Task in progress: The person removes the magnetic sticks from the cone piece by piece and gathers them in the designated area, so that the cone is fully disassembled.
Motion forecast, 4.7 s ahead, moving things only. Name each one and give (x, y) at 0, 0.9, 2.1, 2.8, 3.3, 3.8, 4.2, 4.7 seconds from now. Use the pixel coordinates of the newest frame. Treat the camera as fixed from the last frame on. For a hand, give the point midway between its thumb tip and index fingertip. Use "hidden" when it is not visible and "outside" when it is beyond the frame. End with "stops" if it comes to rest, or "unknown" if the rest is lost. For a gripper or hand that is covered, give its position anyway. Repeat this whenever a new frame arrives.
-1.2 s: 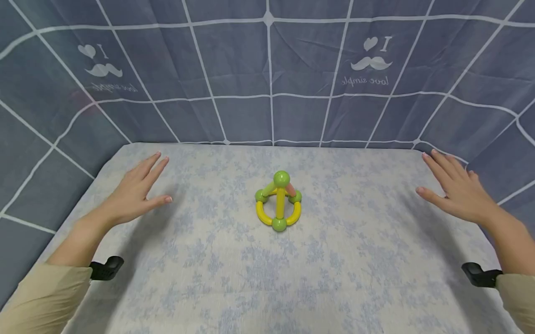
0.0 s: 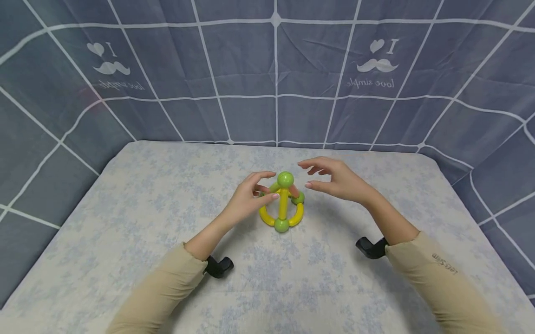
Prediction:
green magnetic ball: (285, 180) (285, 181) (286, 182) (295, 173) (307, 173) (329, 174) (336, 177) (333, 172)
left hand: (273, 185) (281, 190) stops
right hand: (300, 177) (276, 186) (277, 188) (286, 178) (298, 175) (320, 176) (328, 177) (326, 172)

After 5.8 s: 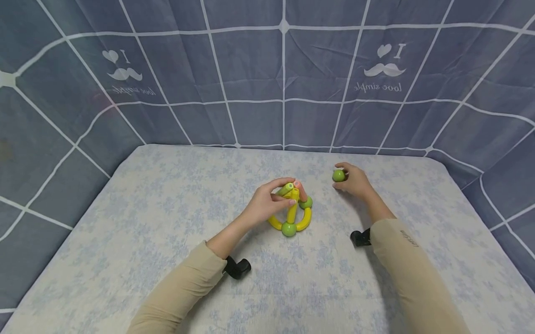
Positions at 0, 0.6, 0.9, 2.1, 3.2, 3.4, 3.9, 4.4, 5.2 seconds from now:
pink magnetic stick: (301, 191) (301, 191) (301, 191) (304, 185) (304, 178) (307, 176) (329, 171) (350, 171) (358, 173)
left hand: (292, 191) (274, 192) (271, 196) (276, 200) stops
right hand: (333, 175) (341, 178) (323, 186) (300, 195) (299, 186) (302, 184) (323, 180) (344, 179) (356, 181)

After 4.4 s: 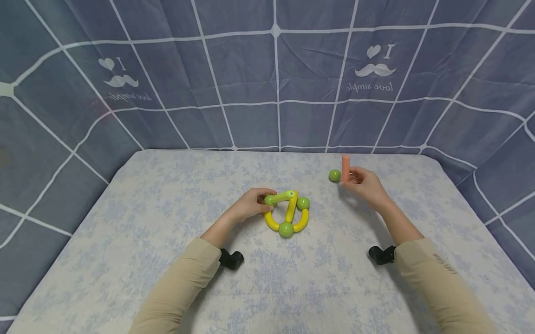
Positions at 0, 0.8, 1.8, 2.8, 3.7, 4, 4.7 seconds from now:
right hand: (340, 177) (352, 179) (349, 179) (327, 181) (290, 197) (289, 198) (295, 195)

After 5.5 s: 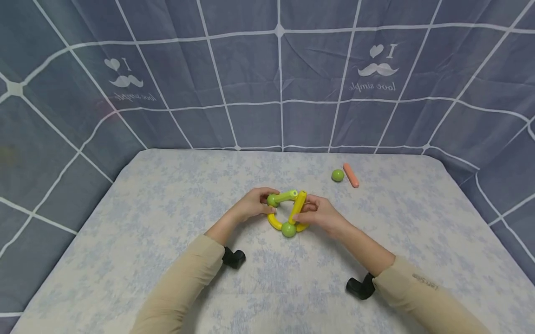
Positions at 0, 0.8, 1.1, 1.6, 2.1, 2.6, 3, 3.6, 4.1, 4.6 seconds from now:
straight yellow magnetic stick: (298, 207) (295, 205) (296, 204) (294, 205) (296, 206) (304, 199) (309, 191) (321, 180) (335, 173) (357, 170)
right hand: (291, 212) (287, 217) (286, 217) (286, 216) (287, 215) (295, 209) (305, 200) (316, 192) (330, 183) (351, 180)

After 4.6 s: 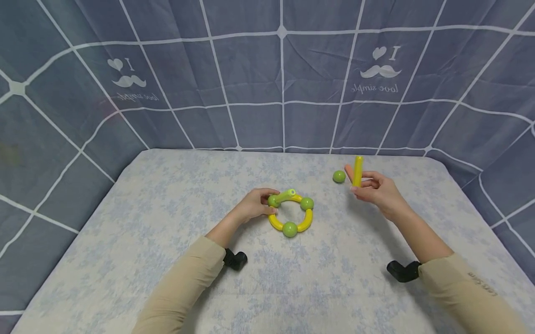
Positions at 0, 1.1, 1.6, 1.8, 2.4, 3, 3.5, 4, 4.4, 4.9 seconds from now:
straight yellow magnetic stick: (358, 172) (369, 170) (360, 175) (360, 176) (358, 181) stops
right hand: (352, 181) (366, 178) (362, 180) (362, 181) (366, 178) (332, 187) (295, 200) (279, 202) (277, 198) (275, 192)

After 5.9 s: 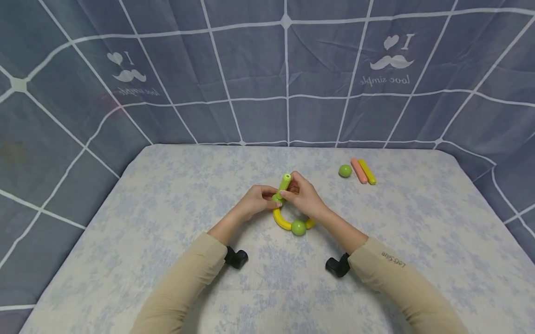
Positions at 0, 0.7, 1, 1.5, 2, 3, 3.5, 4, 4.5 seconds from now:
light green magnetic stick: (283, 186) (285, 183) (293, 180) (322, 167) (353, 157) (389, 162) (386, 170) (383, 169) (379, 172)
right hand: (280, 190) (281, 185) (288, 181) (318, 169) (349, 155) (386, 159) (385, 168) (381, 167) (377, 170)

